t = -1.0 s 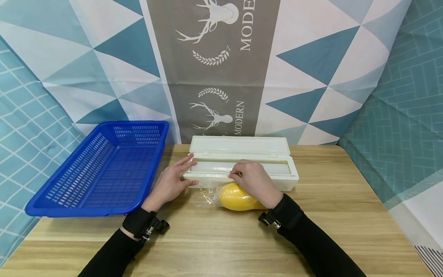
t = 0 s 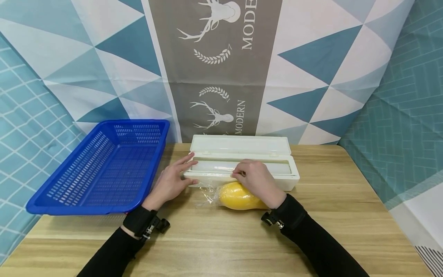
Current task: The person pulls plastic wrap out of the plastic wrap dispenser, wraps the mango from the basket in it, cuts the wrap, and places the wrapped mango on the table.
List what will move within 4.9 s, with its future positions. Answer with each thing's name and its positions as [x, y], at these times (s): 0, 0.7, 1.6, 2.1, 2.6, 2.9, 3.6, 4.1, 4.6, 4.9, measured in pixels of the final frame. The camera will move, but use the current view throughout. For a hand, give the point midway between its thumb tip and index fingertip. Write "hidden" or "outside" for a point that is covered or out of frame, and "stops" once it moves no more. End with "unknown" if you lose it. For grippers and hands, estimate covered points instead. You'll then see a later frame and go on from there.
right hand: [229, 176] [231, 176] [234, 177] [236, 177] [238, 177] [240, 177] [243, 177] [246, 177] [250, 178] [251, 178]

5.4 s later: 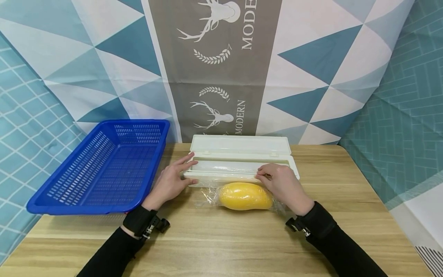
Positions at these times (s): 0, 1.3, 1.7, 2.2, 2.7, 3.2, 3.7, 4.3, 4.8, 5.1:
right hand: [253, 179] [259, 179] [260, 180] [261, 179] [263, 180] [265, 181] [267, 181] [269, 182] [273, 181] [275, 181]

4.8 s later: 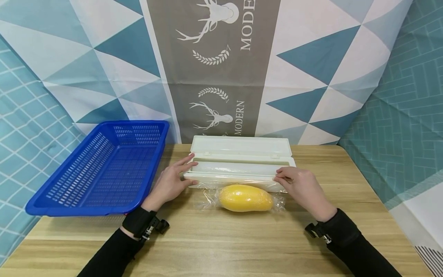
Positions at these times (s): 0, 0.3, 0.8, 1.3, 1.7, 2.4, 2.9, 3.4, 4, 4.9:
right hand: [272, 181] [275, 181] [278, 182] [280, 182] [280, 182] [282, 183] [284, 183] stops

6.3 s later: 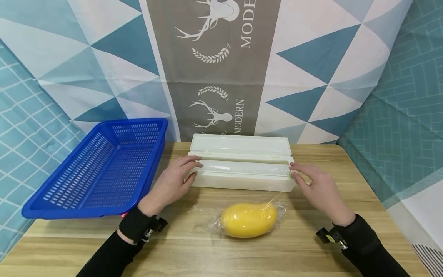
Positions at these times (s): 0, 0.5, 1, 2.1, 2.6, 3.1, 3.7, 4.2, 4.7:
blue plastic basket: [109, 169] [111, 175] [114, 178] [117, 181] [116, 182] [119, 183] [124, 185] [121, 184] [121, 184]
left hand: [195, 171] [217, 200] [226, 215] [231, 224] [229, 230] [229, 224] [240, 222] [238, 225] [235, 216]
right hand: [289, 173] [268, 194] [264, 205] [259, 228] [259, 234] [258, 231] [253, 226] [247, 221] [250, 221]

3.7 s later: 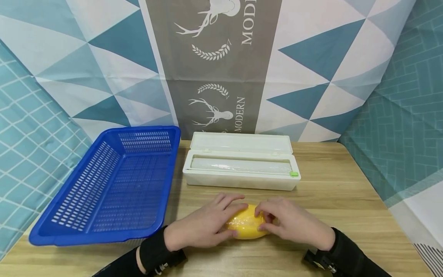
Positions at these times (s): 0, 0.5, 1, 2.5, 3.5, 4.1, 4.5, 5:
yellow mango in plastic wrap: [248, 222] [248, 220] [248, 213] [236, 209] [241, 205] [240, 203] [244, 203] [240, 218]
left hand: [240, 222] [239, 225] [236, 216] [214, 185] [209, 184] [212, 182] [215, 188] [223, 196]
right hand: [254, 226] [248, 220] [251, 220] [240, 216] [259, 186] [257, 188] [263, 190] [254, 204]

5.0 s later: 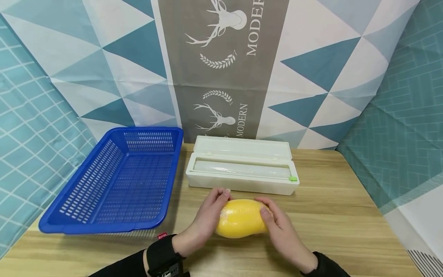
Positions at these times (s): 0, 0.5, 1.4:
left hand: [226, 196] [242, 216] unknown
right hand: [255, 205] [246, 225] unknown

